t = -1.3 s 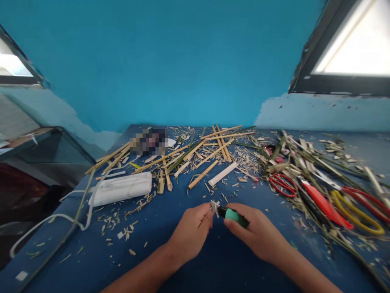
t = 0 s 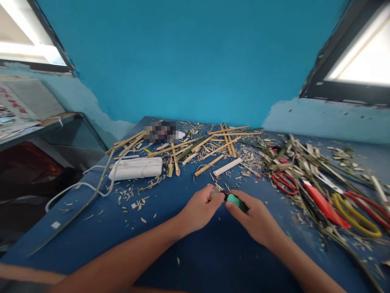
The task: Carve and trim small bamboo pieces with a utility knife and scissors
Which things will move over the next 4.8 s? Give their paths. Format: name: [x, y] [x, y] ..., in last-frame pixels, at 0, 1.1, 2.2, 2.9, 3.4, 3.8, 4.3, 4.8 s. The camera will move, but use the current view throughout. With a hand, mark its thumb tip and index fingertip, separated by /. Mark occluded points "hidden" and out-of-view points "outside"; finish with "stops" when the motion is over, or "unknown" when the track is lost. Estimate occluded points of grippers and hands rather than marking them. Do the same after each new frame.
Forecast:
left hand: [222, 194]/[217, 201] [220, 200]/[219, 205] [225, 195]/[219, 201] [221, 206]/[218, 209] [224, 201]/[216, 205] [224, 199]/[215, 205] [224, 197]/[215, 204] [227, 203]/[216, 202]
right hand: [228, 204]/[225, 198] [228, 207]/[228, 209] [230, 204]/[228, 196] [231, 210]/[227, 202] [229, 208]/[225, 201] [228, 206]/[225, 199] [228, 202]/[225, 197] [228, 209]/[227, 212]

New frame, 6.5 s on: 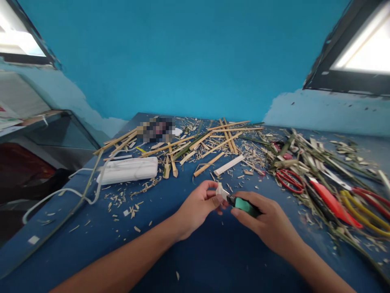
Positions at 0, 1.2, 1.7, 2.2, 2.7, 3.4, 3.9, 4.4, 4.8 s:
green and black utility knife: [245, 206] [244, 202] [245, 201] [244, 202] [243, 203] [241, 198] [242, 198] [248, 193] [250, 193]
left hand: [227, 195]/[224, 190] [225, 191]/[225, 205] [219, 187]/[223, 196] [223, 190]/[225, 204] [218, 186]/[222, 191] [223, 191]/[224, 203] [221, 189]/[225, 193] [222, 190]/[222, 195] [227, 195]/[226, 189]
right hand: [236, 209]/[232, 199] [235, 206]/[230, 194] [236, 206]/[232, 194] [235, 206]/[231, 194] [236, 206]/[231, 195] [233, 202]/[230, 191] [235, 202]/[232, 191] [239, 194]/[234, 185] [243, 195]/[238, 186]

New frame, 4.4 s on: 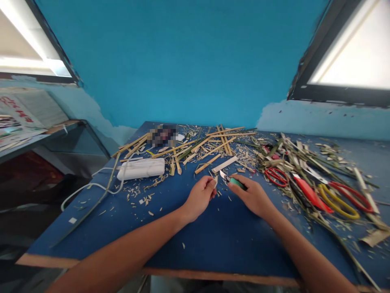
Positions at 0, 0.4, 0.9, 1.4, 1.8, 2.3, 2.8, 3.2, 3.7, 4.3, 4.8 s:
green and black utility knife: [238, 184] [239, 183] [234, 190] [233, 191] [233, 192] [233, 192] [232, 191] stops
left hand: [217, 181]/[217, 186] [220, 185]/[220, 181] [216, 186]/[219, 185] [221, 190]/[222, 194] [217, 186]/[217, 194] [215, 184]/[213, 194] [214, 188]/[214, 187] [212, 184]/[214, 186] [213, 184]/[213, 189] [214, 188]/[215, 189] [217, 184]/[214, 192]
right hand: [230, 184]/[227, 179] [233, 184]/[231, 179] [227, 193]/[225, 185] [227, 193]/[222, 184] [226, 195]/[222, 186] [227, 193]/[222, 184] stops

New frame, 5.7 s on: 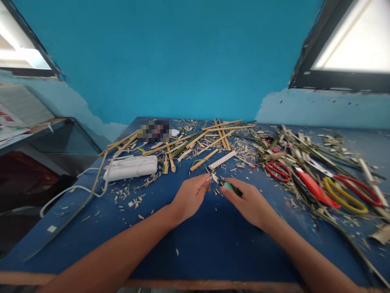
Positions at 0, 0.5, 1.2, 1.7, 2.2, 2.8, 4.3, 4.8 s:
green and black utility knife: [231, 188] [231, 187] [232, 188] [232, 192] [230, 190] [231, 190] [243, 195] [243, 195]
small pale bamboo piece: [210, 177] [213, 182] [212, 182] [210, 182] [209, 183] [210, 183] [203, 171] [206, 171]
left hand: [209, 181]/[209, 191] [214, 186]/[214, 190] [218, 187]/[213, 193] [216, 185]/[212, 195] [213, 188]/[210, 199] [218, 185]/[216, 195] [206, 175]/[205, 168] [207, 176]/[206, 169]
right hand: [223, 189]/[219, 185] [224, 188]/[221, 183] [226, 190]/[223, 181] [224, 193]/[220, 186] [222, 192]/[219, 185] [224, 193]/[220, 187] [271, 167]/[270, 164] [336, 181]/[345, 189]

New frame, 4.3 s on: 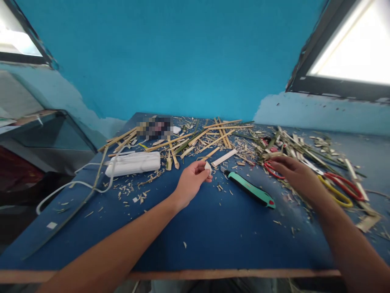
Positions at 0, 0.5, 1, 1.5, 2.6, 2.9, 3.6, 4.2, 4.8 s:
small pale bamboo piece: [208, 167] [211, 167] [206, 167] [204, 166] [200, 167] [201, 165] [210, 167] [209, 166] [203, 162]
large scissors with red and yellow handles: [326, 179] [329, 182] [286, 183] [233, 185] [229, 185] [230, 186] [238, 182] [238, 181] [228, 180]
right hand: [272, 164]/[270, 162] [327, 178]/[334, 185] unknown

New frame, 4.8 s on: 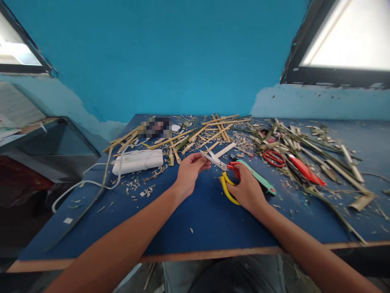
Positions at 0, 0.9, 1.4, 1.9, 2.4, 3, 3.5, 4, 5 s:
small pale bamboo piece: [202, 155] [204, 156] [203, 156] [205, 157] [205, 159] [184, 147] [182, 147] [194, 149] [196, 151]
large scissors with red and yellow handles: [227, 170] [226, 171] [227, 171] [226, 171] [230, 166] [234, 162] [237, 163] [231, 150] [218, 165]
left hand: [208, 158]/[207, 156] [209, 161]/[205, 159] [209, 160]/[205, 160] [213, 166]/[211, 165] [212, 161]/[208, 156] [186, 148]/[185, 147] [184, 147]/[184, 147] [197, 151]/[197, 151] [203, 155]/[201, 152]
right hand: [224, 180]/[230, 166] [224, 181]/[228, 167] [225, 180]/[228, 169] [225, 180]/[227, 167] [225, 174]/[232, 164] [230, 171]/[232, 169] [248, 155]/[243, 178] [225, 165]/[227, 156] [214, 179]/[220, 160]

